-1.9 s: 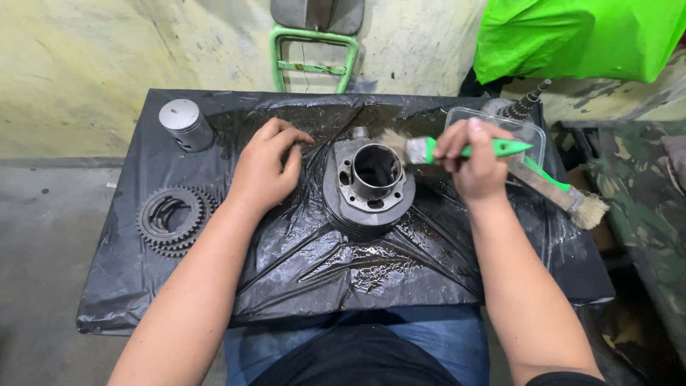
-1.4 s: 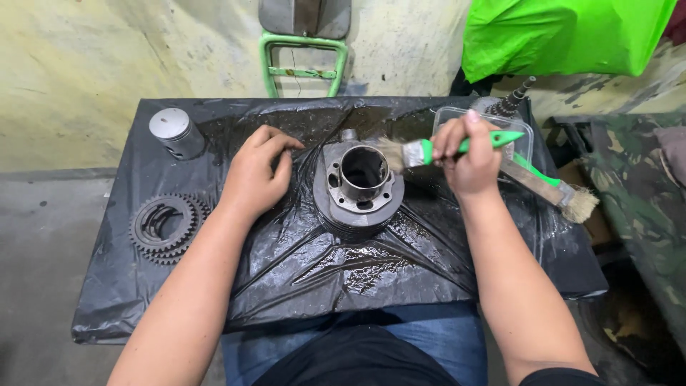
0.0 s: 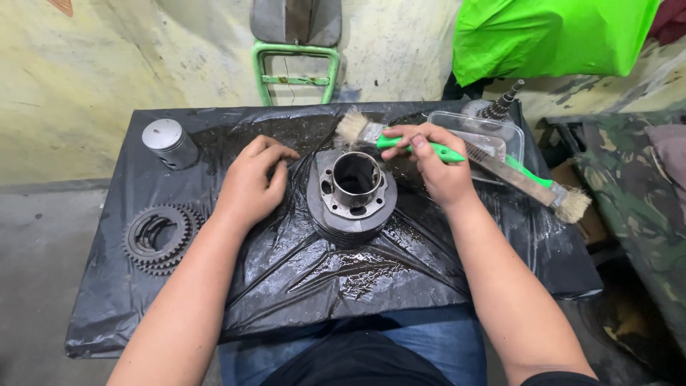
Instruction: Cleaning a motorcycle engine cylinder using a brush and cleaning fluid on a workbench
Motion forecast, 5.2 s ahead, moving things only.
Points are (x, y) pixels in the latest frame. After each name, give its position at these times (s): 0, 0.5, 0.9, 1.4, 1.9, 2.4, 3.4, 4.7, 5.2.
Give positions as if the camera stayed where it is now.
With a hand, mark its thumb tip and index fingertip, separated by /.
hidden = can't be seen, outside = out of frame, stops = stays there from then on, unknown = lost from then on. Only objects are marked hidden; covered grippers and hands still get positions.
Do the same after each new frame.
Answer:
green-handled paintbrush: (399, 143) (402, 148) (412, 150) (408, 151) (409, 149) (421, 154) (443, 169) (431, 161) (447, 155)
right hand: (415, 135)/(401, 149) (418, 132)/(403, 157) (432, 128)/(411, 156) (428, 127)/(409, 156) (432, 126)/(414, 156) (441, 130)/(429, 166) (480, 136)/(460, 180) (463, 141)/(442, 179) (489, 124)/(465, 163)

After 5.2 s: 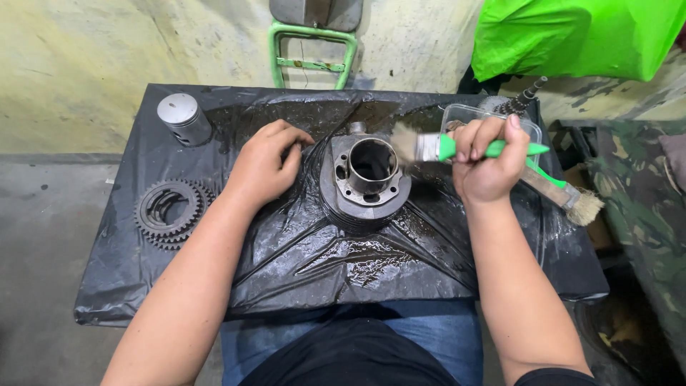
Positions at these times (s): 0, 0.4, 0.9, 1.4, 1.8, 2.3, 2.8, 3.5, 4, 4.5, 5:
green-handled paintbrush: (465, 148) (455, 161) (454, 157) (446, 165) (463, 145) (460, 151) (457, 149) (454, 159) (455, 162) (450, 158) (443, 163)
right hand: (512, 118)/(483, 157) (494, 135)/(469, 178) (480, 130)/(462, 170) (461, 152)/(438, 184) (514, 119)/(470, 157) (501, 105)/(469, 152) (499, 111)/(464, 154) (499, 132)/(461, 173) (503, 130)/(467, 175) (490, 132)/(454, 171) (481, 140)/(449, 179)

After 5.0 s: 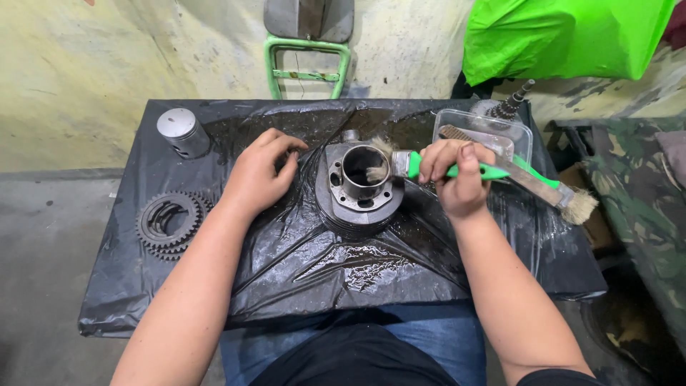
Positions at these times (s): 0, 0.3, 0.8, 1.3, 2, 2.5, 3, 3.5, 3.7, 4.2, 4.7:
green-handled paintbrush: (433, 167) (436, 163) (436, 167) (435, 165) (428, 175) (434, 168) (429, 172) (430, 173) (442, 162) (444, 158) (444, 155)
right hand: (468, 143)/(440, 182) (473, 135)/(442, 174) (472, 135)/(445, 179) (471, 140)/(445, 182) (457, 155)/(431, 192) (472, 143)/(437, 182) (468, 152)/(436, 186) (469, 151)/(436, 189) (491, 131)/(454, 171) (502, 127)/(458, 165) (500, 120)/(458, 160)

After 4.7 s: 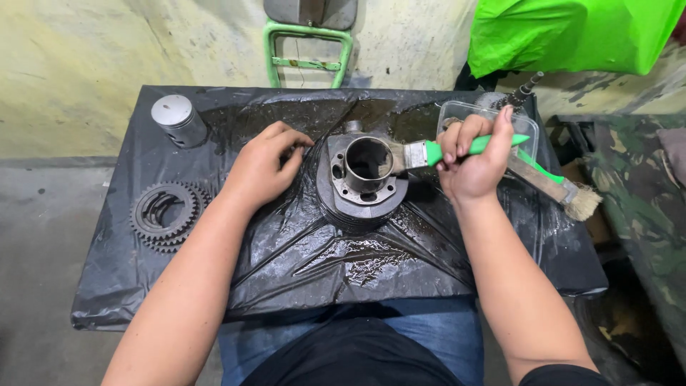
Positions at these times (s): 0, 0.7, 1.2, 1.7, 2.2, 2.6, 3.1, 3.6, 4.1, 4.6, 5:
green-handled paintbrush: (450, 149) (463, 146) (443, 147) (460, 147) (462, 132) (446, 142) (472, 141) (455, 142) (442, 138) (465, 118) (440, 116)
right hand: (510, 113)/(464, 154) (535, 116)/(481, 150) (497, 106)/(461, 147) (520, 111)/(481, 149) (528, 107)/(482, 137) (490, 116)/(468, 142) (507, 108)/(493, 139) (498, 108)/(480, 137) (481, 108)/(466, 133) (498, 98)/(492, 102) (479, 105)/(452, 97)

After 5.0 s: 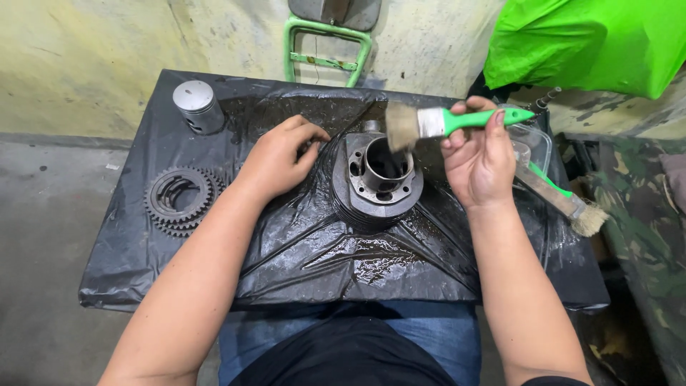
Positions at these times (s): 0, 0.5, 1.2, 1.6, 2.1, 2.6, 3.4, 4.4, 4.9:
green-handled paintbrush: (460, 121) (463, 119) (455, 125) (445, 126) (449, 122) (473, 127) (407, 94) (429, 172) (443, 208)
right hand: (501, 113)/(473, 103) (496, 112)/(480, 114) (491, 116)/(472, 119) (484, 118)/(465, 118) (486, 117)/(470, 117) (514, 89)/(491, 110) (403, 41)/(411, 72) (448, 153)/(432, 172) (474, 205)/(452, 218)

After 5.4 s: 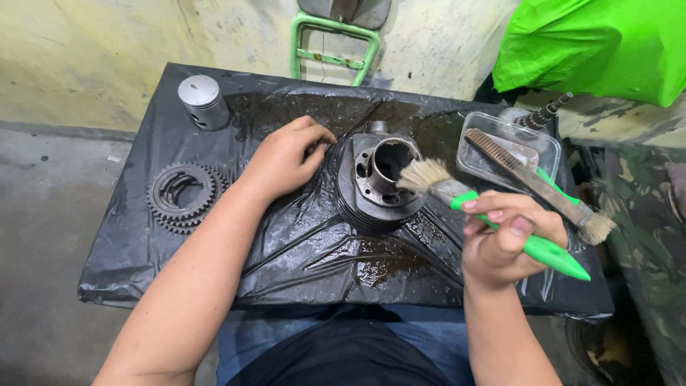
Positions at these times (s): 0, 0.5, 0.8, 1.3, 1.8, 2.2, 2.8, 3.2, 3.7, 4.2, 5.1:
green-handled paintbrush: (481, 212) (467, 210) (490, 210) (446, 207) (462, 229) (469, 201) (494, 210) (509, 174) (487, 162) (499, 168) (498, 171)
right hand: (523, 218)/(505, 218) (507, 205)/(481, 220) (537, 214)/(510, 221) (471, 232)/(445, 231) (490, 261)/(461, 257) (496, 224)/(488, 206) (528, 218)/(505, 215) (531, 181)/(538, 175) (515, 158)/(506, 158) (529, 163)/(517, 164) (534, 166)/(518, 168)

